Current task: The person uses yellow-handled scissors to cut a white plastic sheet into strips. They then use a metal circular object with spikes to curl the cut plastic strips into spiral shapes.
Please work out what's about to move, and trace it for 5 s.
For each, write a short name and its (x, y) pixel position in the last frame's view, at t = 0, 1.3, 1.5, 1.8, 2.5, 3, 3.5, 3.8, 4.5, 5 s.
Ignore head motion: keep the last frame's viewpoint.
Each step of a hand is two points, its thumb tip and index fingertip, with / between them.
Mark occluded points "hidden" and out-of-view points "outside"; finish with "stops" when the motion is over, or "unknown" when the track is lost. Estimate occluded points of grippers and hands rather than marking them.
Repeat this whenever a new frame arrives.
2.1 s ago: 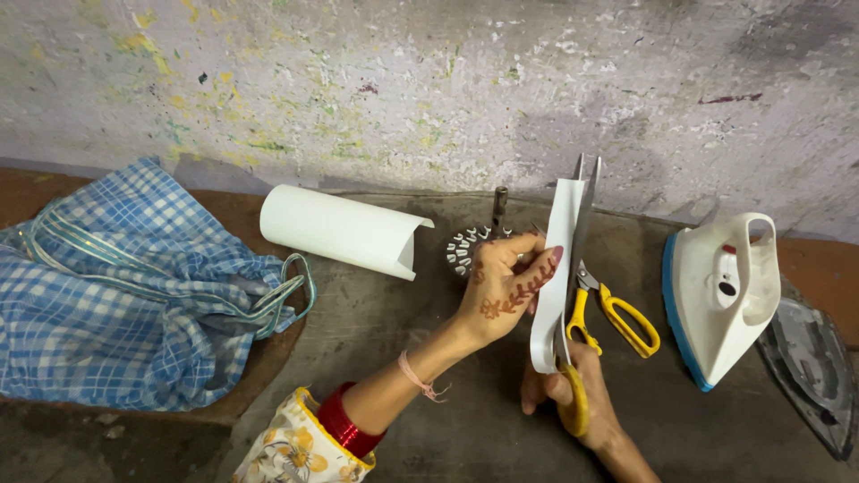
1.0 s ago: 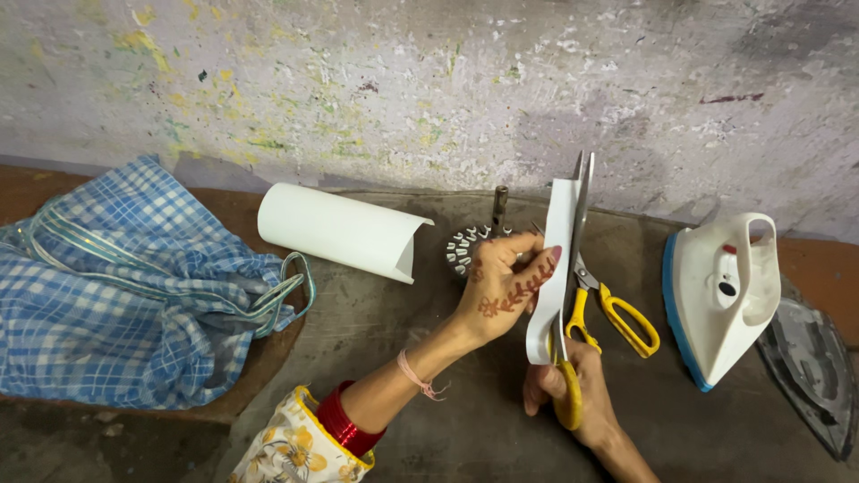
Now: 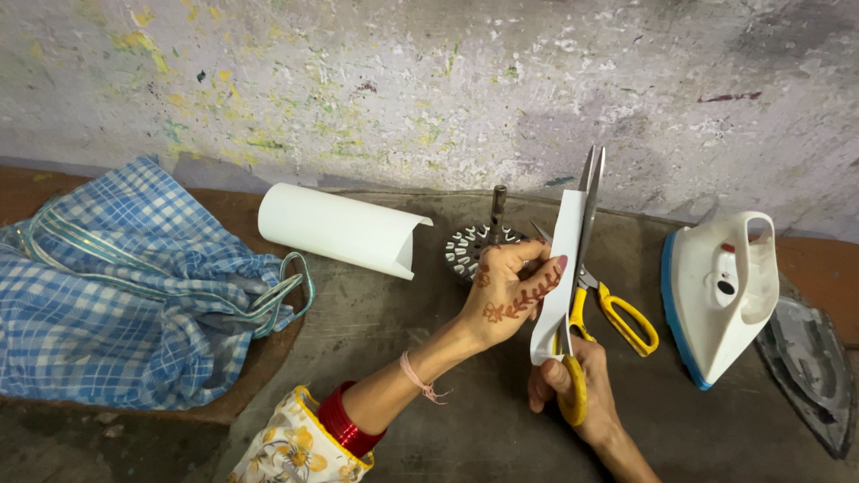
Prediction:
white plastic strip: (560, 276) (516, 232) (514, 228) (515, 232) (510, 236) (509, 281) (525, 287) (501, 185) (519, 78) (490, 97)
large yellow-handled scissors: (572, 302) (635, 284) (623, 284) (626, 281) (647, 279) (682, 287) (696, 290) (620, 279) (551, 291) (506, 250)
left hand: (565, 263)/(556, 283) (508, 208)/(514, 222) (506, 207)/(510, 221) (511, 208)/(512, 220) (488, 195)/(468, 168) (530, 290)/(516, 275) (502, 297)/(499, 287) (502, 208)/(506, 216) (516, 140)/(511, 109) (483, 147)/(489, 135)
right hand: (552, 366)/(543, 377) (586, 341)/(560, 322) (569, 328)/(555, 312) (553, 328)/(555, 325) (565, 326)/(567, 328) (590, 318)/(595, 320) (611, 305)/(607, 312) (598, 353)/(558, 333) (545, 388)/(519, 364) (512, 334)/(488, 325)

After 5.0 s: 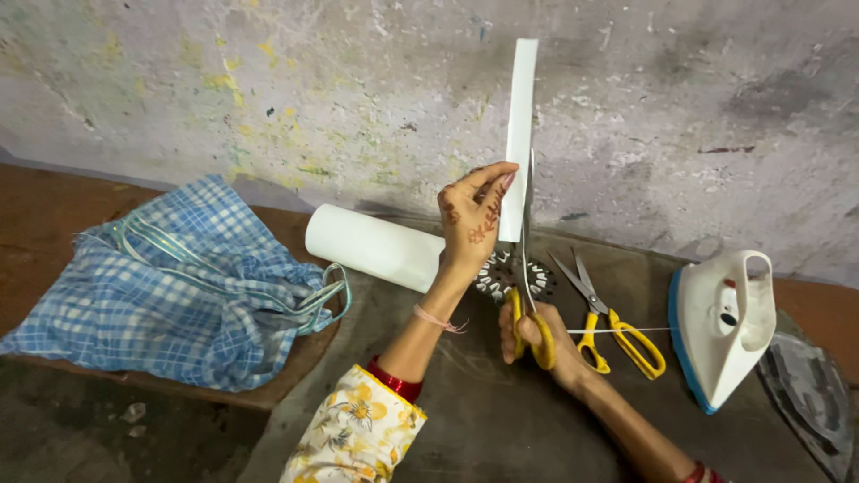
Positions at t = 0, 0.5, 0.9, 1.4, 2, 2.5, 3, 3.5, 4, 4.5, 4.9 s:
white plastic strip: (518, 140) (504, 122) (513, 115) (510, 113) (521, 119) (528, 117) (531, 123) (530, 126) (527, 125) (524, 123) (510, 124)
left hand: (510, 177)/(515, 169) (516, 197)/(511, 148) (517, 198)/(518, 148) (518, 198)/(515, 143) (519, 200)/(522, 141) (527, 196)/(522, 194) (528, 199)/(528, 202) (528, 199)/(528, 203) (527, 199)/(527, 203) (523, 196)/(523, 200) (515, 187)/(515, 194)
right hand: (527, 326)/(506, 328) (534, 342)/(509, 340) (540, 342)/(514, 335) (537, 344)/(511, 341) (542, 341)/(513, 341) (543, 340)/(517, 337) (547, 347)/(516, 342) (542, 349)/(525, 348) (537, 347)/(525, 350) (518, 342)/(519, 346) (512, 344)/(519, 350)

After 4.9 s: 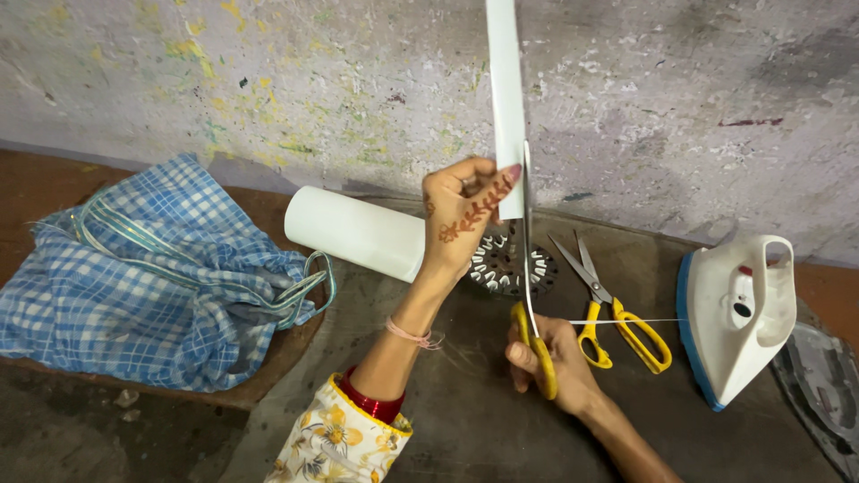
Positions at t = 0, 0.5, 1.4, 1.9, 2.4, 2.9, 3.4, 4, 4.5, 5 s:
white plastic strip: (507, 97) (528, 119) (526, 118) (505, 131) (521, 149) (519, 147) (514, 150) (534, 176) stops
large yellow-handled scissors: (528, 267) (542, 263) (537, 262) (526, 267) (536, 265) (534, 264) (531, 262) (546, 262) stops
left hand: (513, 172)/(514, 181) (530, 190)/(527, 198) (527, 186)/(526, 194) (514, 177)/(514, 186) (528, 193)/(522, 206) (525, 192)/(522, 202) (521, 184)/(516, 199) (535, 200)/(532, 212) stops
right hand: (510, 351)/(519, 353) (542, 349)/(522, 349) (516, 341)/(518, 347) (516, 347)/(515, 351) (534, 348)/(522, 351) (522, 342)/(517, 347) (515, 340)/(516, 345) (544, 343)/(518, 342) stops

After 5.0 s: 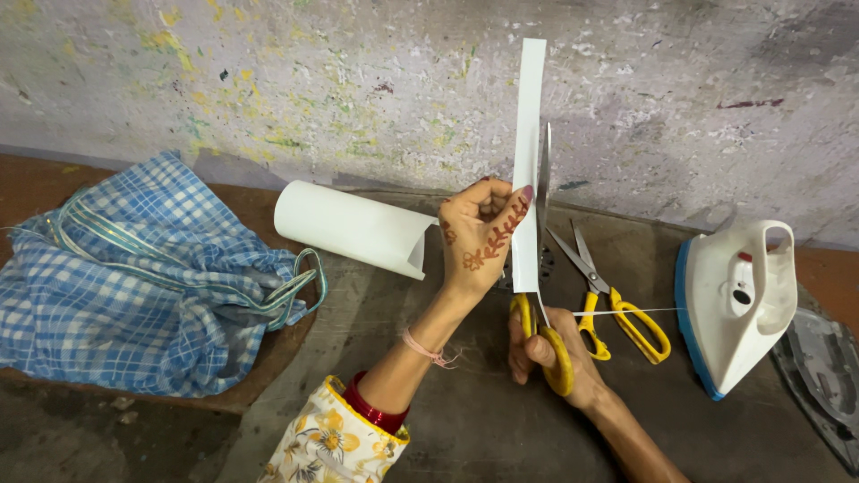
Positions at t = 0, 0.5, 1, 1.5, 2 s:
white plastic strip: (526, 165) (524, 166) (530, 173) (499, 154) (530, 206)
large yellow-handled scissors: (541, 256) (540, 255) (543, 253) (620, 245) (670, 247)
left hand: (527, 192)/(527, 203) (526, 192)/(526, 205) (531, 197)/(530, 209) (515, 183)/(517, 190) (547, 231)/(540, 232)
right hand: (537, 347)/(519, 343) (530, 341)/(522, 344) (524, 333)/(520, 340) (550, 294)/(547, 288) (571, 281)/(580, 266)

